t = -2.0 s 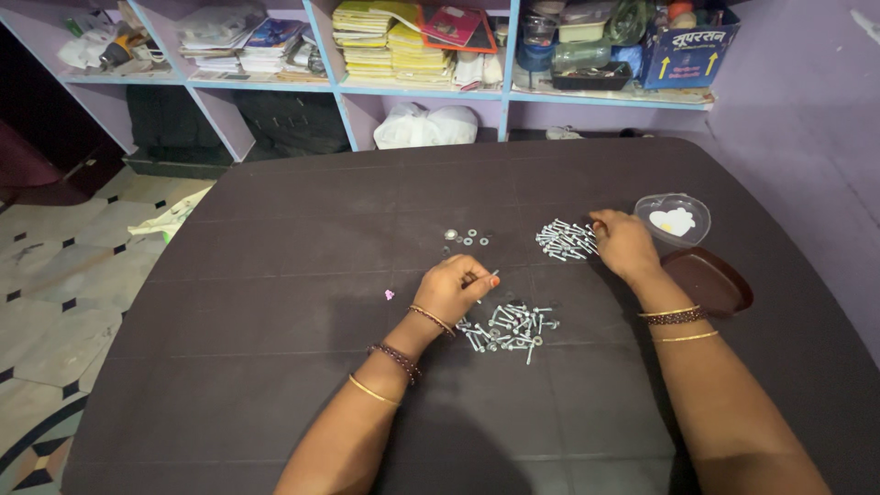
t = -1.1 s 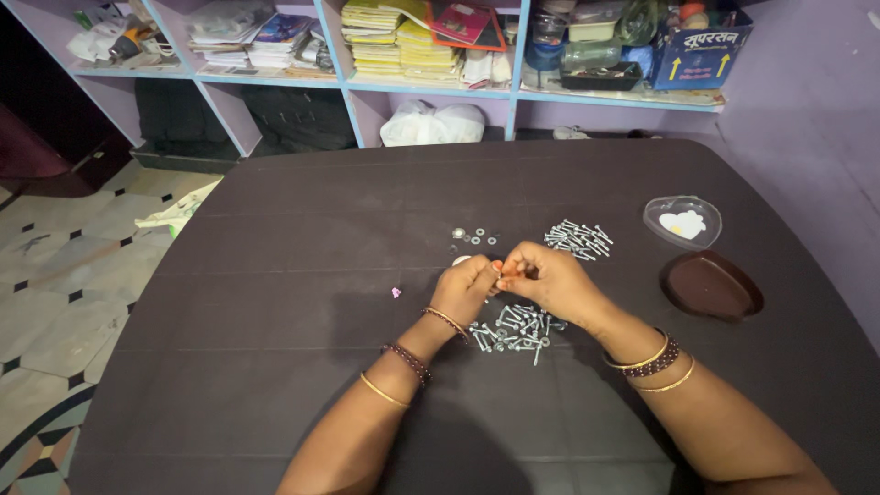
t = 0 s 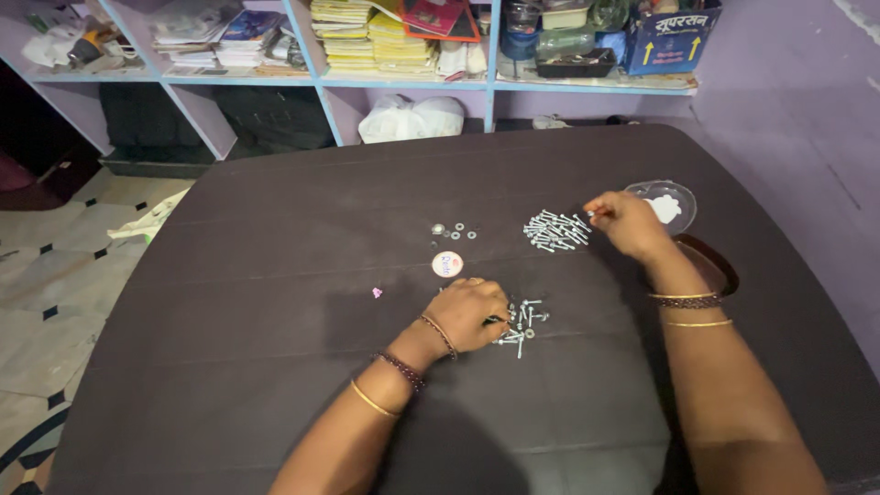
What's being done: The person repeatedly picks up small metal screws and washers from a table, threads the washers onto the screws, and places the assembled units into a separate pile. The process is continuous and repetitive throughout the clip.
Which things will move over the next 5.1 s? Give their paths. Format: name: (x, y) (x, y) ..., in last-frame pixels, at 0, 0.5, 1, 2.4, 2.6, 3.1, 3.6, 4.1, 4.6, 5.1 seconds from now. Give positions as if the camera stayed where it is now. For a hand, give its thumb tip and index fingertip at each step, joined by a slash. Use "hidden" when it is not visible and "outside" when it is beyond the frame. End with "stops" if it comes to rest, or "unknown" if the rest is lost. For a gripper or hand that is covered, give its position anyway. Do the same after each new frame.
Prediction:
small silver screw: (591, 214) (558, 225) hidden hidden hidden hidden hidden hidden hidden hidden
small silver screw: hidden hidden (490, 285) (478, 257) (479, 256) (482, 263) (476, 258) (478, 263) (476, 262) (485, 272)
left hand: (505, 330)/(501, 324) (499, 327)/(498, 323) (486, 279)/(484, 277) (466, 253)/(472, 249) (462, 255)/(470, 251) (474, 263)/(476, 257) (462, 259)/(467, 252) (465, 263)/(469, 256) (462, 261)/(467, 255) (471, 269)/(474, 262)
right hand: (594, 219)/(590, 207) (563, 228)/(559, 219) (540, 229)/(536, 221) (487, 262)/(483, 251) (490, 265)/(489, 252) (492, 270)/(495, 265) (489, 269)/(493, 266) (488, 272)/(492, 263) (487, 269)/(491, 264) (494, 266)/(489, 276)

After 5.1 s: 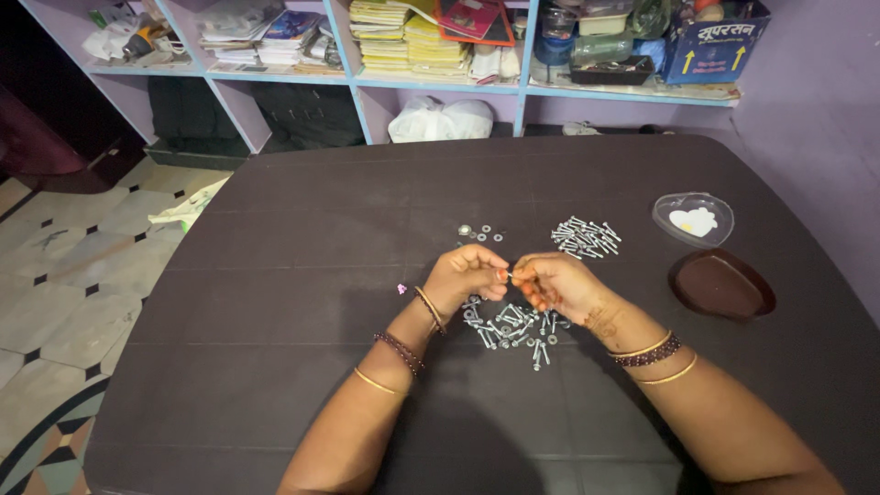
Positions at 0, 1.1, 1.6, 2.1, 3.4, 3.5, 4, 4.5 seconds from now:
small silver screw: (510, 275) (501, 288) (507, 276) (597, 210) hidden hidden hidden hidden
left hand: (496, 271)/(500, 264) (498, 278)/(492, 273) (496, 273)/(495, 264) (513, 302)/(512, 282) (504, 312)/(498, 306) (499, 304)/(495, 303) (509, 306)/(501, 296) (508, 306)/(510, 294)
right hand: (519, 269)/(514, 279) (506, 292)/(502, 282) (512, 292)/(512, 278) (602, 217)/(603, 209) (546, 307)/(551, 299) (537, 317)/(537, 307) stops

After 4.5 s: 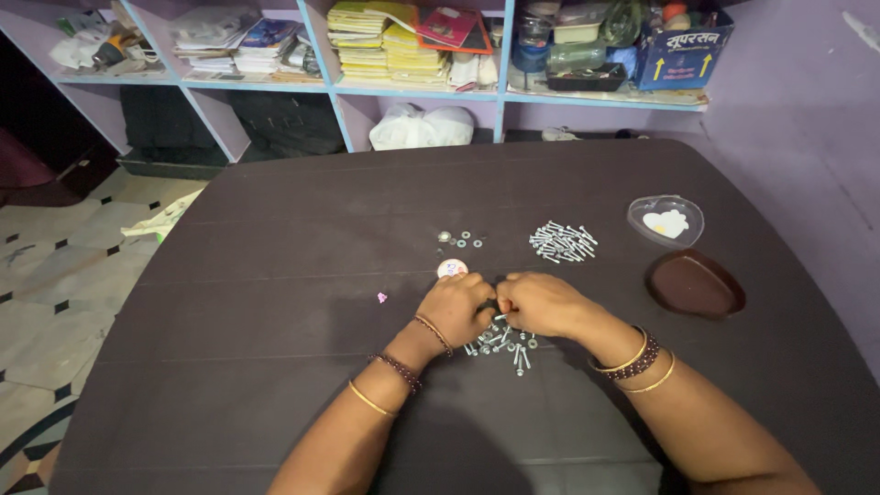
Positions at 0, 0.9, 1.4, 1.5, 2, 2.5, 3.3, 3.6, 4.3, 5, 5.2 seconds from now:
small silver screw: (500, 318) (494, 276) (591, 216) (586, 224) hidden hidden hidden hidden hidden hidden hidden
left hand: (488, 311)/(489, 299) (499, 286)/(490, 284) (501, 324)/(501, 304) (500, 323)/(499, 307) (464, 310)/(481, 301) (470, 307)/(466, 303) (487, 284)/(482, 257) (482, 280)/(486, 285) (482, 285)/(483, 284) (488, 284)/(489, 292) (495, 285)/(492, 286)
right hand: (512, 318)/(512, 308) (503, 279)/(494, 274) (593, 223)/(591, 209) (591, 232)/(587, 218) (563, 241)/(559, 232) (550, 262)/(547, 255) (495, 288)/(490, 280) (500, 279)/(498, 273) (494, 287)/(488, 279) (496, 278)/(491, 273) (500, 279)/(495, 269)

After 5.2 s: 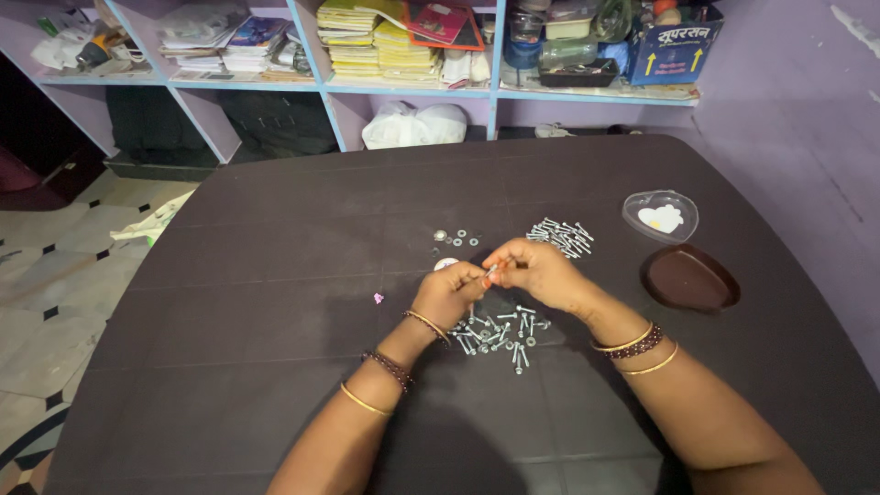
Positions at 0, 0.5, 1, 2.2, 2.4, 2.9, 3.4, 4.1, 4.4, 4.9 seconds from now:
small silver screw: (491, 271) (580, 225) (591, 235) hidden hidden hidden hidden hidden hidden hidden
left hand: (489, 283)/(486, 283) (505, 337)/(505, 321) (500, 330)/(495, 321) (468, 268)/(464, 266) (467, 267)/(464, 266) (464, 270)/(468, 268) (470, 273)/(472, 266) (472, 276)/(476, 272) (471, 277)/(469, 270) (474, 284)/(468, 276)
right hand: (494, 276)/(488, 266) (584, 226)/(586, 211) (593, 240)/(590, 231) (479, 298)/(478, 288) (485, 279)/(488, 268) (486, 284)/(487, 278) (486, 269)/(484, 279) (487, 281)/(483, 291) (478, 290)/(480, 276) (493, 305)/(493, 300)

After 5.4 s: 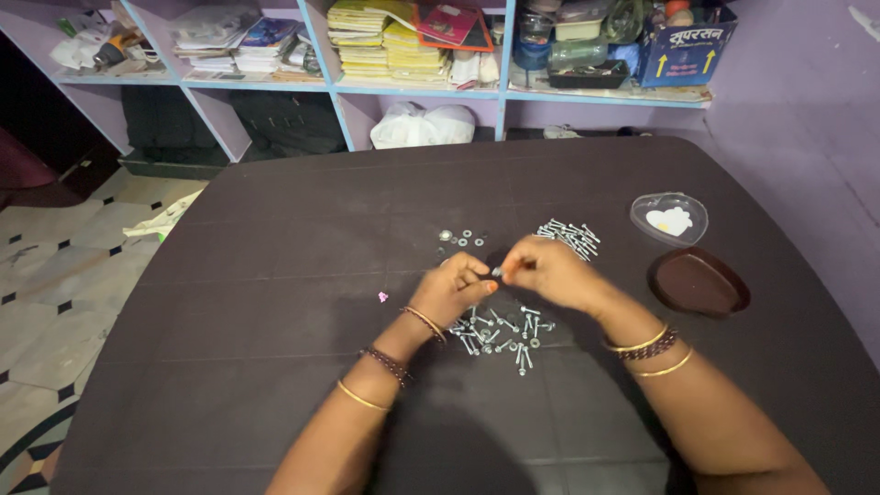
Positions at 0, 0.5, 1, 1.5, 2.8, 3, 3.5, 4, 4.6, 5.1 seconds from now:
small silver screw: (495, 272) (596, 211) hidden hidden hidden hidden hidden hidden hidden hidden
small silver screw: hidden hidden hidden (471, 306) (507, 241) (538, 217) (607, 200) (593, 215) (567, 210) hidden
left hand: (491, 286)/(483, 272) (462, 295)/(462, 293) (469, 312)/(469, 299) (470, 314)/(467, 302) (480, 294)/(480, 272) (511, 329)/(510, 286) (505, 340)/(513, 313) (499, 318)/(500, 313) stops
right hand: (509, 277)/(508, 271) (603, 218)/(605, 212) (586, 234)/(587, 230) (579, 232)/(581, 231) (508, 246)/(505, 235) (540, 223)/(540, 211) (610, 203)/(606, 193) (597, 217)/(592, 205) (572, 209)/(566, 204) (581, 207)/(576, 196)

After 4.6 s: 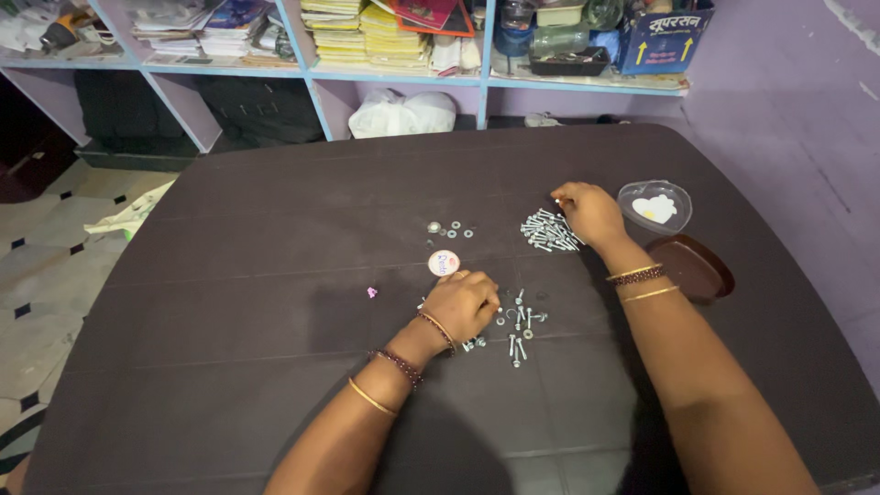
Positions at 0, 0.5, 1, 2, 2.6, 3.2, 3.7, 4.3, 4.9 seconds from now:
small silver screw: hidden hidden (457, 248) (512, 213) (579, 192) (587, 196) (562, 219) (564, 215) hidden
small silver screw: hidden hidden hidden hidden hidden hidden hidden (502, 322) (471, 267)
left hand: (494, 307)/(493, 306) (494, 310)/(492, 303) (452, 251)/(454, 249) (509, 324)/(515, 283) (499, 322)/(498, 318) (518, 344)/(522, 327) (501, 333)/(513, 330) (501, 327)/(507, 321) (467, 261)/(462, 244)
right hand: (562, 201)/(556, 196) (572, 198)/(566, 188) (501, 256)/(490, 236) (518, 217)/(505, 213) (577, 199)/(581, 188) (592, 200)/(589, 189) (567, 221)/(561, 214) (572, 220)/(563, 211) (490, 256)/(487, 243)

